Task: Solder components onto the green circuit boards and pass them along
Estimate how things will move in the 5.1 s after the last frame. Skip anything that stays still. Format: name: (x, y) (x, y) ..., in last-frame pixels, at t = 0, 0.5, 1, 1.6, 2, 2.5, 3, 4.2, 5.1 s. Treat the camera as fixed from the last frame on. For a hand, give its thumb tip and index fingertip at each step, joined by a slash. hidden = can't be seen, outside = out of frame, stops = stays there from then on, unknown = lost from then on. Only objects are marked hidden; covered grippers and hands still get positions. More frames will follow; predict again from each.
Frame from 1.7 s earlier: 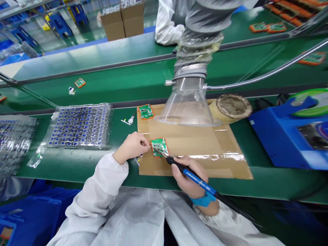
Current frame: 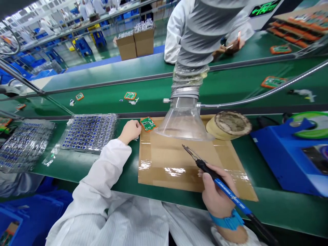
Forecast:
blue and black soldering iron: (219, 183) (179, 176) (170, 173) (174, 171) (180, 171) (181, 170) (183, 171) (201, 186) (193, 185)
green circuit board in orange case: (148, 124) (161, 158) (162, 157) (161, 157) (162, 155) (162, 155) (162, 154) (167, 158) (167, 159)
left hand: (140, 128)/(138, 130) (147, 154)/(148, 154) (88, 147)/(89, 148) (130, 145)/(130, 149) (160, 165)/(160, 170) (159, 164)/(160, 167) (161, 163)/(161, 167) (154, 157)/(154, 162) (154, 157)/(153, 161)
right hand: (202, 172)/(205, 167) (168, 170)/(169, 158) (163, 170)/(162, 159) (165, 168)/(165, 158) (163, 165)/(169, 155) (163, 163)/(169, 156) (165, 161)/(171, 156) (184, 176)/(184, 172) (178, 174)/(179, 172)

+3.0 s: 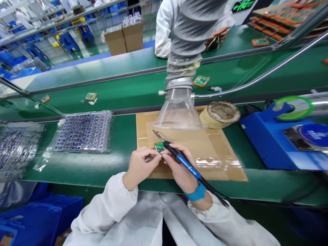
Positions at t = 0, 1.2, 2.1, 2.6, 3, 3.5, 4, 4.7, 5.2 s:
blue and black soldering iron: (182, 161) (199, 174) (192, 173) (193, 174) (199, 175) (221, 163) (221, 168) (217, 170) (191, 167)
green circuit board in orange case: (160, 148) (163, 149) (164, 148) (163, 148) (164, 148) (167, 148) (133, 101) (80, 102) (80, 102)
green circuit board in orange case: (201, 81) (201, 81) (201, 81) (201, 81) (201, 81) (201, 81) (201, 81) (156, 96) (165, 147)
left hand: (160, 156)/(160, 160) (152, 151)/(152, 155) (152, 151)/(152, 155) (153, 151)/(152, 155) (153, 151)/(152, 155) (150, 155)/(150, 158) (120, 107)/(119, 107) (139, 108)/(135, 111) (136, 153)/(147, 147)
right hand: (164, 154)/(169, 148) (183, 166)/(182, 163) (177, 165)/(177, 163) (177, 165)/(178, 163) (183, 165)/(184, 163) (204, 153)/(205, 152) (201, 158)/(203, 155) (199, 161)/(202, 156) (176, 160)/(177, 151)

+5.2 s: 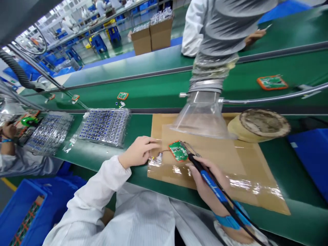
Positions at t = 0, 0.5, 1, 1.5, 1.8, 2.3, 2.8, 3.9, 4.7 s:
blue and black soldering iron: (206, 177) (191, 171) (195, 171) (193, 175) (199, 171) (197, 167) (195, 173) (216, 185) (210, 184)
green circuit board in orange case: (179, 151) (174, 152) (175, 153) (175, 157) (177, 157) (176, 153) (178, 153) (180, 151) (179, 150)
left hand: (147, 151)/(160, 148) (102, 136)/(103, 135) (104, 135)/(104, 137) (149, 143)/(145, 144) (173, 158)/(168, 161) (178, 166)/(173, 166) (170, 155)/(168, 160) (169, 153)/(168, 155) (168, 152)/(166, 155)
right hand: (190, 166)/(193, 157) (181, 165)/(182, 154) (184, 162)/(186, 152) (182, 165)/(183, 155) (183, 163)/(188, 156) (176, 160)/(183, 153) (179, 161)/(184, 156) (198, 172)/(197, 169) (193, 170)/(194, 168)

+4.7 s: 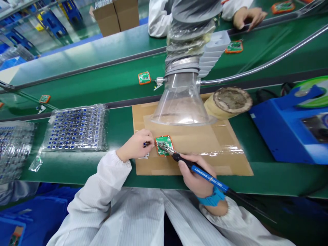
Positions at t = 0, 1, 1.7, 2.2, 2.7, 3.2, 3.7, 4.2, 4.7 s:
blue and black soldering iron: (196, 170) (194, 172) (200, 171) (226, 165) (219, 166) (220, 167) (218, 168) (215, 171) (176, 163)
green circuit board in orange case: (164, 146) (162, 144) (164, 144) (167, 145) (132, 101) (71, 85) stops
green circuit board in orange case: (144, 78) (144, 78) (144, 78) (144, 78) (144, 78) (105, 86) (141, 128) (158, 151) (159, 148)
left hand: (153, 145)/(152, 149) (154, 145)/(153, 149) (155, 145)/(153, 149) (152, 147)/(151, 149) (125, 102)/(122, 104) (110, 95)/(109, 93) (139, 140)/(137, 145) (150, 147)/(150, 146) (88, 134)/(92, 133)
right hand: (179, 160)/(180, 158) (177, 161)/(178, 160) (182, 161)/(183, 159) (205, 153)/(205, 152) (198, 156)/(201, 154) (200, 157)/(203, 155) (197, 157)/(200, 154) (196, 159)/(200, 155) (167, 161)/(170, 146)

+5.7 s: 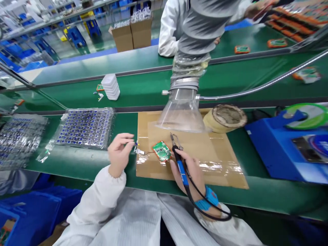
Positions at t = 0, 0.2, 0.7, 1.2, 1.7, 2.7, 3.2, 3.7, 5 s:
blue and black soldering iron: (181, 167) (182, 167) (177, 168) (177, 167) (182, 168) (189, 175) (189, 174) (188, 175) (240, 159)
green circuit board in orange case: (162, 151) (164, 151) (161, 153) (160, 151) (162, 150) (160, 150) (160, 150) (160, 149) (151, 143)
left hand: (133, 141)/(132, 144) (159, 155)/(157, 157) (159, 164)/(157, 165) (161, 165)/(159, 167) (150, 155)/(150, 158) (149, 154)/(148, 159) (149, 154)/(149, 159) (149, 154)/(149, 158) (140, 139)/(134, 142)
right hand: (172, 161)/(174, 151) (172, 160)/(174, 150) (164, 164)/(167, 153) (161, 162)/(164, 153) (166, 161)/(169, 154) (175, 166)/(175, 165) (174, 166)/(174, 165) (173, 167)/(174, 166) (224, 146)/(232, 139)

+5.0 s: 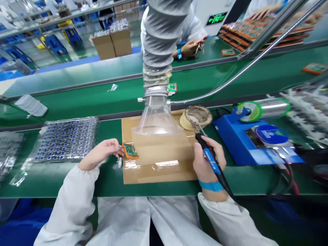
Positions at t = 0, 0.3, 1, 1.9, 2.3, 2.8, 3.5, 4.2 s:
blue and black soldering iron: (208, 154) (201, 168) (184, 168) (190, 169) (191, 170) (191, 170) (170, 169) (165, 167)
green circuit board in orange case: (130, 150) (84, 96) stops
green circuit board in orange case: (172, 88) (172, 88) (172, 88) (172, 88) (139, 90) (130, 104) (146, 151) (148, 154)
left hand: (122, 148)/(117, 150) (116, 124)/(113, 120) (65, 151)/(69, 146) (87, 106)/(85, 110) (136, 93)/(135, 94) (127, 108)/(125, 111) (141, 152)/(138, 149) (148, 166)/(147, 171)
right hand: (195, 144)/(200, 137) (189, 157)/(194, 152) (171, 164)/(175, 160) (177, 163)/(180, 158) (179, 164)/(181, 158) (178, 165)/(180, 159) (158, 164)/(159, 154) (151, 164)/(156, 154)

